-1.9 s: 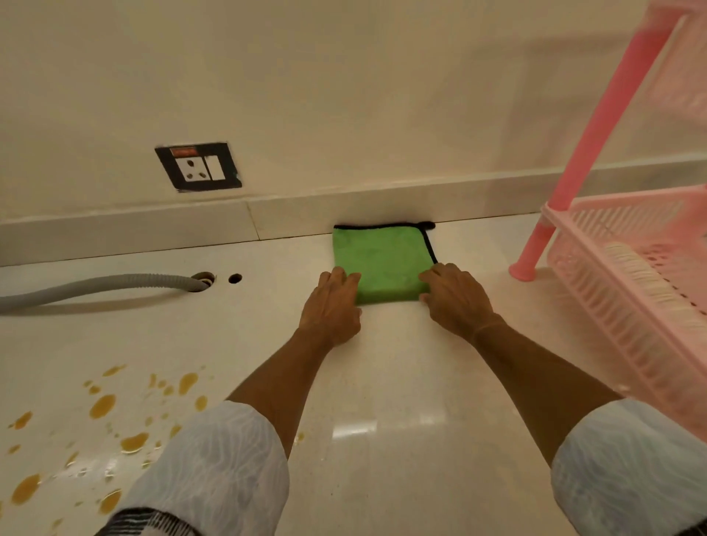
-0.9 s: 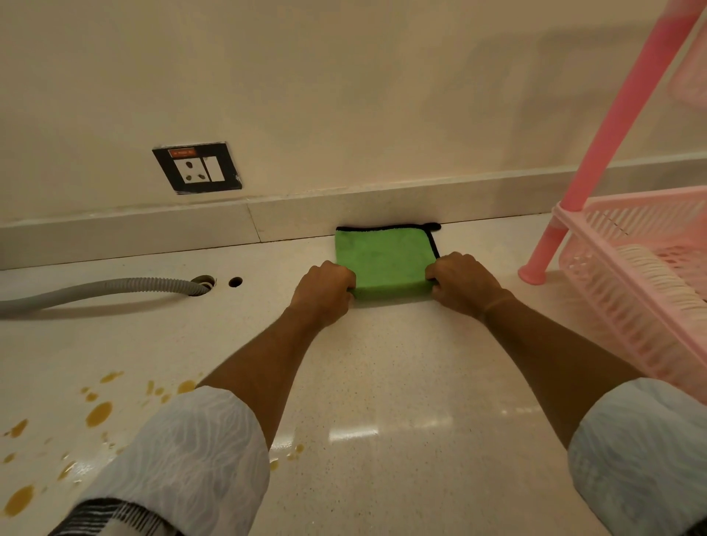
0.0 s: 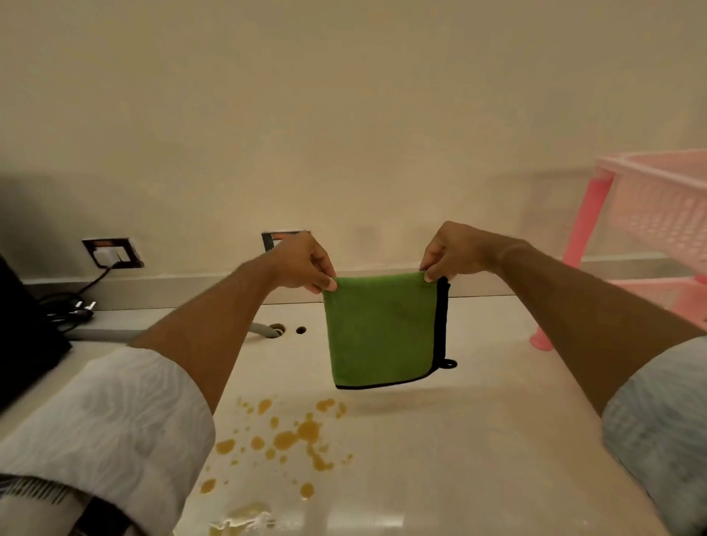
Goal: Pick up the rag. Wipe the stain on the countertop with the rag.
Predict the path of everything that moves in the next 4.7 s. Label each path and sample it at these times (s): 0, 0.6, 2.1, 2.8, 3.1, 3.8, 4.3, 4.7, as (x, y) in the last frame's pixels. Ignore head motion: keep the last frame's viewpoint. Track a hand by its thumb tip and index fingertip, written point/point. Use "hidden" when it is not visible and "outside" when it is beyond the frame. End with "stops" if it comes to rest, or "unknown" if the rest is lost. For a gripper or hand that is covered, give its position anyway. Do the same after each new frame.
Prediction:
green rag with black trim: (386, 330) (249, 353) (119, 463) (158, 419) (139, 471) (158, 472) (174, 474) (226, 439)
left hand: (331, 290)/(331, 282) (182, 316)/(180, 306) (61, 478)/(74, 438) (91, 454)/(96, 413) (97, 452)/(99, 412) (114, 446)/(115, 407) (139, 446)/(139, 404) (154, 445)/(157, 403)
right hand: (429, 279)/(425, 276) (297, 295)/(293, 288) (97, 484)/(141, 448) (111, 430)/(156, 387) (91, 490)/(144, 430) (112, 490)/(161, 432) (133, 485)/(180, 429) (198, 421)/(241, 387)

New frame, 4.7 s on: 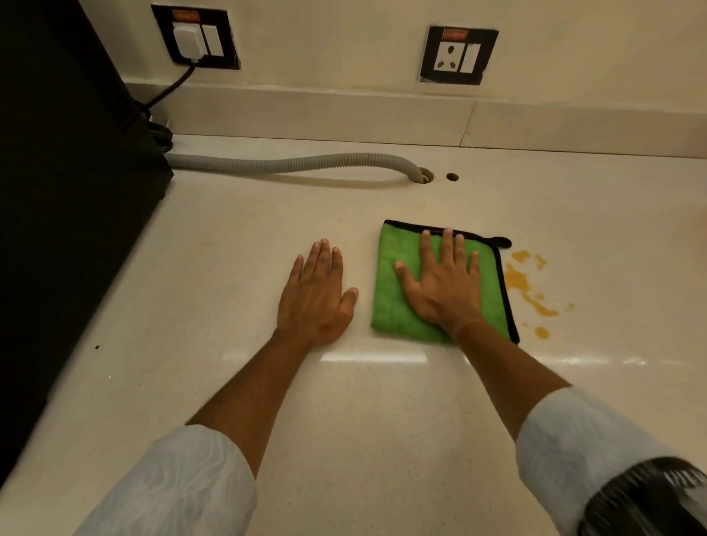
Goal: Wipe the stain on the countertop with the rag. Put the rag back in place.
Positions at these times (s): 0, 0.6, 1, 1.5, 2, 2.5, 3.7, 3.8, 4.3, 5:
green rag with black trim: (443, 283) (479, 291) (544, 303) (542, 310) (540, 342) (440, 324) (444, 305) (441, 306) (451, 312) (452, 311)
left hand: (351, 286)/(332, 244) (352, 286)/(333, 244) (350, 286)/(333, 244) (351, 285)/(333, 243) (350, 285)/(333, 243) (350, 285)/(333, 244) (367, 293)/(355, 254) (380, 314)/(371, 281) (398, 371)/(398, 345) (394, 352)/(394, 340)
right hand: (398, 264)/(427, 232) (433, 276)/(464, 245) (504, 272)/(556, 257) (508, 282)/(549, 263) (510, 315)/(539, 283) (401, 311)/(423, 267) (436, 306)/(452, 276) (448, 322)/(457, 296) (511, 374)/(493, 353) (521, 354)/(506, 354)

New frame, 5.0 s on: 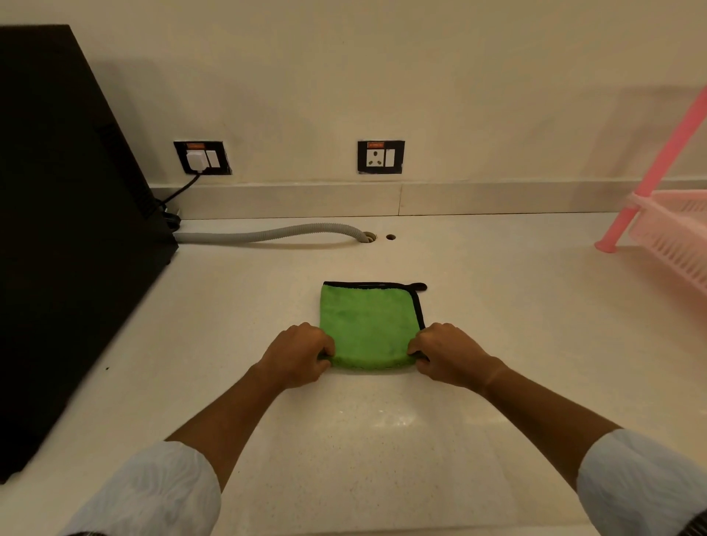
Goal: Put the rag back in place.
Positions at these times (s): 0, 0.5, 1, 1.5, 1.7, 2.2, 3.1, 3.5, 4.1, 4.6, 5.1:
green rag with black trim: (371, 325) (373, 307) (391, 295) (447, 276) (462, 265) (499, 239) (564, 215) (541, 180) (524, 239) (507, 247) (501, 238)
left hand: (328, 358)/(331, 351) (325, 325)/(326, 317) (337, 262)/(333, 251) (385, 232)/(377, 224) (405, 215)/(397, 209) (451, 192)/(448, 186) (526, 183)/(520, 177) (510, 162)/(505, 157) (508, 244)/(490, 236) (505, 243)/(485, 225) (498, 233)/(480, 216)
right hand: (423, 354)/(416, 357) (429, 320)/(419, 318) (449, 263)/(443, 258) (516, 231)/(506, 223) (536, 218)/(527, 211) (574, 199)/(567, 192) (606, 183)/(599, 179) (581, 158)/(574, 154) (545, 238)/(549, 241) (509, 243)/(513, 221) (501, 233)/(506, 214)

